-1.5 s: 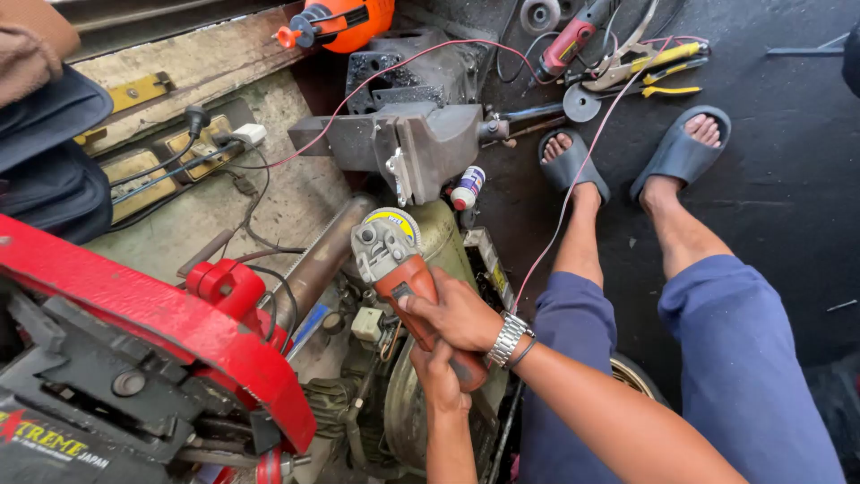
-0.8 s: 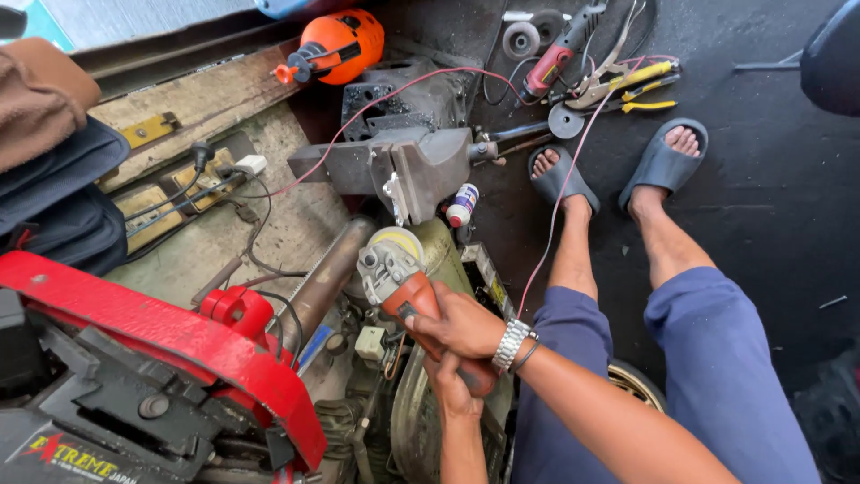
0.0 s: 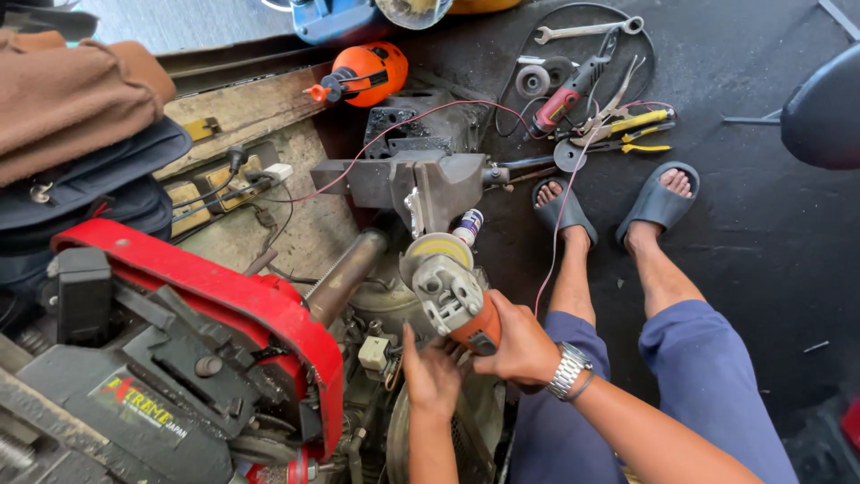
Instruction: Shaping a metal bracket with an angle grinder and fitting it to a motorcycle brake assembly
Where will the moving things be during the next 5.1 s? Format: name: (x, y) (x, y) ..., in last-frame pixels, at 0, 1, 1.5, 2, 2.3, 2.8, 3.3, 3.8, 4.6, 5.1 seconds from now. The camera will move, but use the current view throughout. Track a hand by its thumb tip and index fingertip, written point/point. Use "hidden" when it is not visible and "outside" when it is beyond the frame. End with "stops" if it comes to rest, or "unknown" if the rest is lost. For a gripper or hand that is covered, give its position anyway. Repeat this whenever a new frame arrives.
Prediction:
orange angle grinder: (468, 315) (473, 324) (476, 331) (478, 335) (474, 337) (469, 322) (434, 304) (442, 298) (437, 293) (430, 290)
left hand: (406, 326)/(458, 324) (400, 294)/(457, 292) (398, 293)/(456, 291) (399, 297)/(451, 289) (398, 304)/(450, 291) (470, 370)/(479, 337) (448, 345)/(465, 313) (457, 335)/(475, 311) (448, 326)/(466, 308) (435, 328)/(451, 307)
right hand: (477, 361)/(475, 309) (497, 375)/(484, 315) (505, 386)/(493, 325) (504, 386)/(491, 327) (501, 386)/(485, 321) (471, 371)/(475, 320) (426, 321)/(444, 307) (442, 315)/(456, 307) (437, 303)/(456, 305) (428, 295)/(446, 300)

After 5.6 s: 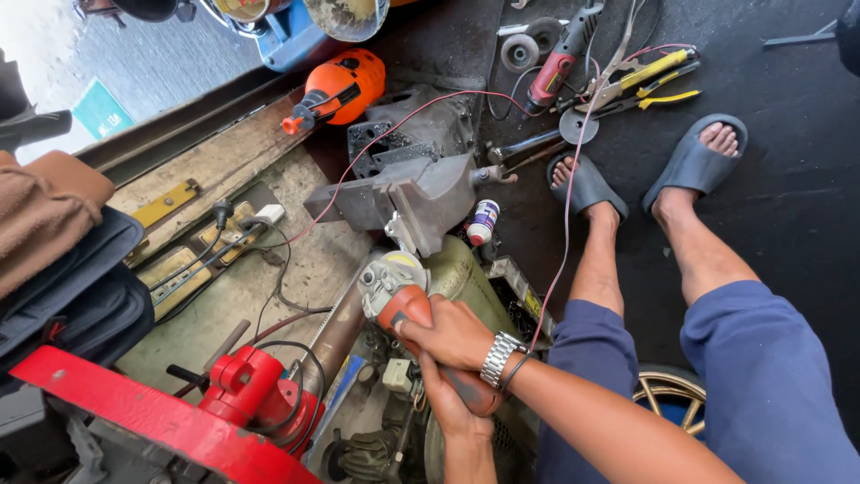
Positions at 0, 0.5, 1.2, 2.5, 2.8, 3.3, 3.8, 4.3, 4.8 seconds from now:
left hand: (421, 351)/(441, 320) (418, 343)/(438, 313) (419, 339)/(440, 310) (423, 334)/(444, 308) (426, 337)/(449, 308) (412, 349)/(435, 320) (415, 340)/(435, 310) (415, 335)/(436, 307) (420, 332)/(440, 304)
right hand: (401, 326)/(431, 327) (402, 319)/(430, 329) (401, 313)/(429, 324) (406, 308)/(431, 319) (410, 309)/(435, 321) (397, 325)/(427, 335) (400, 314)/(429, 329) (401, 310)/(430, 324) (405, 308)/(429, 319)

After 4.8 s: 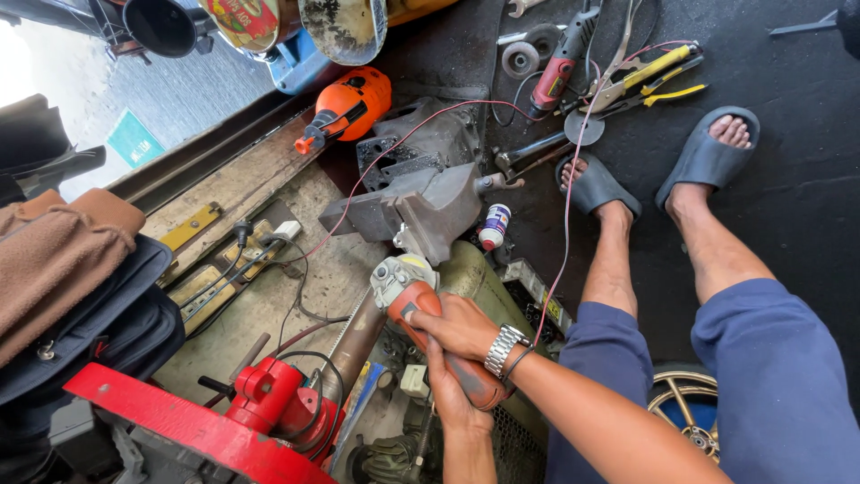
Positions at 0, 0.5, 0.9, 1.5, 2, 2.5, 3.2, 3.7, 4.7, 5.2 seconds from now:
orange angle grinder: (419, 311) (422, 311) (416, 331) (414, 310) (416, 309) (420, 309) (414, 309) stops
left hand: (427, 338)/(447, 310) (430, 338)/(452, 312) (424, 358)/(447, 332) (420, 336)/(439, 314) (422, 333)/(442, 310) (427, 333)/(446, 308) (418, 332)/(440, 307) (419, 333)/(441, 308) (417, 334)/(440, 306) (415, 341)/(440, 313)
right hand: (411, 315)/(436, 325) (415, 316)/(442, 326) (407, 336)/(433, 349) (405, 311)/(441, 323) (406, 308)/(444, 322) (410, 309)/(448, 320) (402, 310)/(439, 327) (404, 312)/(437, 327) (401, 313)/(436, 323) (400, 318)/(435, 330)

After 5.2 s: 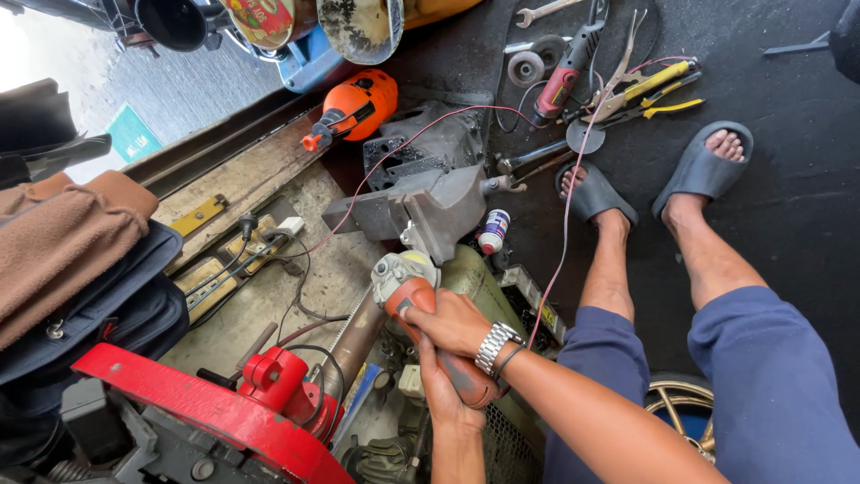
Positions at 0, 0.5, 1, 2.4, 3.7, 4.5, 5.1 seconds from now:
orange angle grinder: (417, 307) (415, 304) (414, 303) (416, 306) (426, 331) (463, 351) (447, 344)
left hand: (420, 334)/(444, 309) (421, 330)/(441, 304) (420, 331)/(440, 300) (424, 332)/(441, 305) (442, 363)/(463, 330) (488, 381)/(489, 349) (466, 388)/(476, 353)
right hand: (407, 311)/(440, 324) (406, 308)/(439, 321) (406, 308)/(437, 321) (406, 310)/(442, 321) (417, 350)/(438, 333) (475, 368)/(487, 344) (450, 364)/(469, 345)

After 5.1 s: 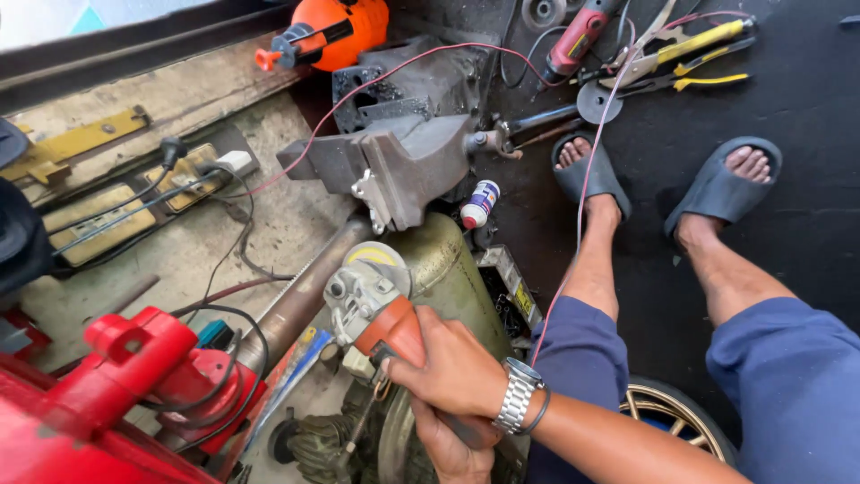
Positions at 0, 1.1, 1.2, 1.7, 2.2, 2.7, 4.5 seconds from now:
orange angle grinder: (394, 333) (369, 298) (368, 301) (366, 298) (446, 320) (588, 264) (586, 186)
left hand: (411, 389)/(431, 346) (369, 351)/(401, 311) (364, 351)/(393, 309) (367, 349)/(396, 311) (526, 386)/(491, 343) (644, 314)/(640, 297) (604, 191)/(610, 185)
right hand: (388, 364)/(418, 340) (346, 320)/(383, 315) (344, 319)/(384, 313) (348, 317)/(385, 312) (437, 370)/(442, 301) (583, 290)/(601, 264) (585, 32)/(573, 25)

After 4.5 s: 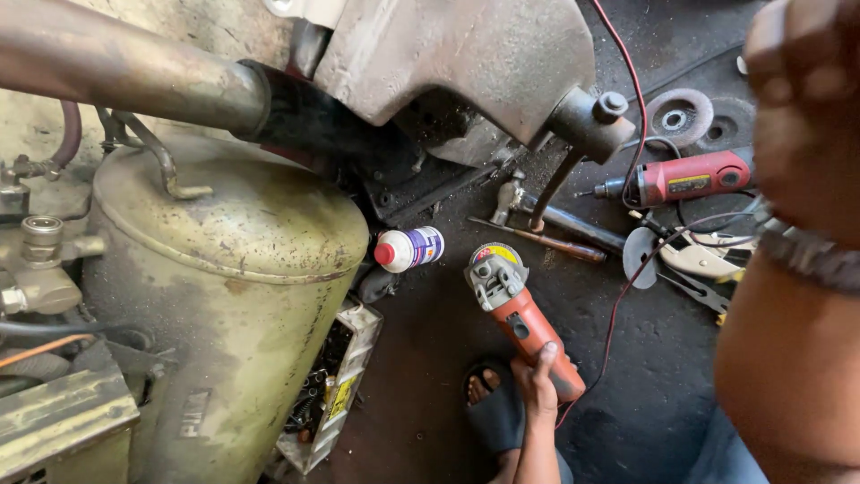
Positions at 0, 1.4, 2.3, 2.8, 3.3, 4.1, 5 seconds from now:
white marker pen: hidden (512, 82) (498, 76) (487, 76) (483, 70) stops
left hand: (550, 345)/(555, 344) (486, 353)/(467, 362) stops
right hand: outside/(848, 68) (460, 35)/(488, 18) (451, 35)/(479, 20) (444, 34)/(467, 26) (438, 38)/(462, 34) (435, 35)/(453, 30) (437, 33)/(460, 26)

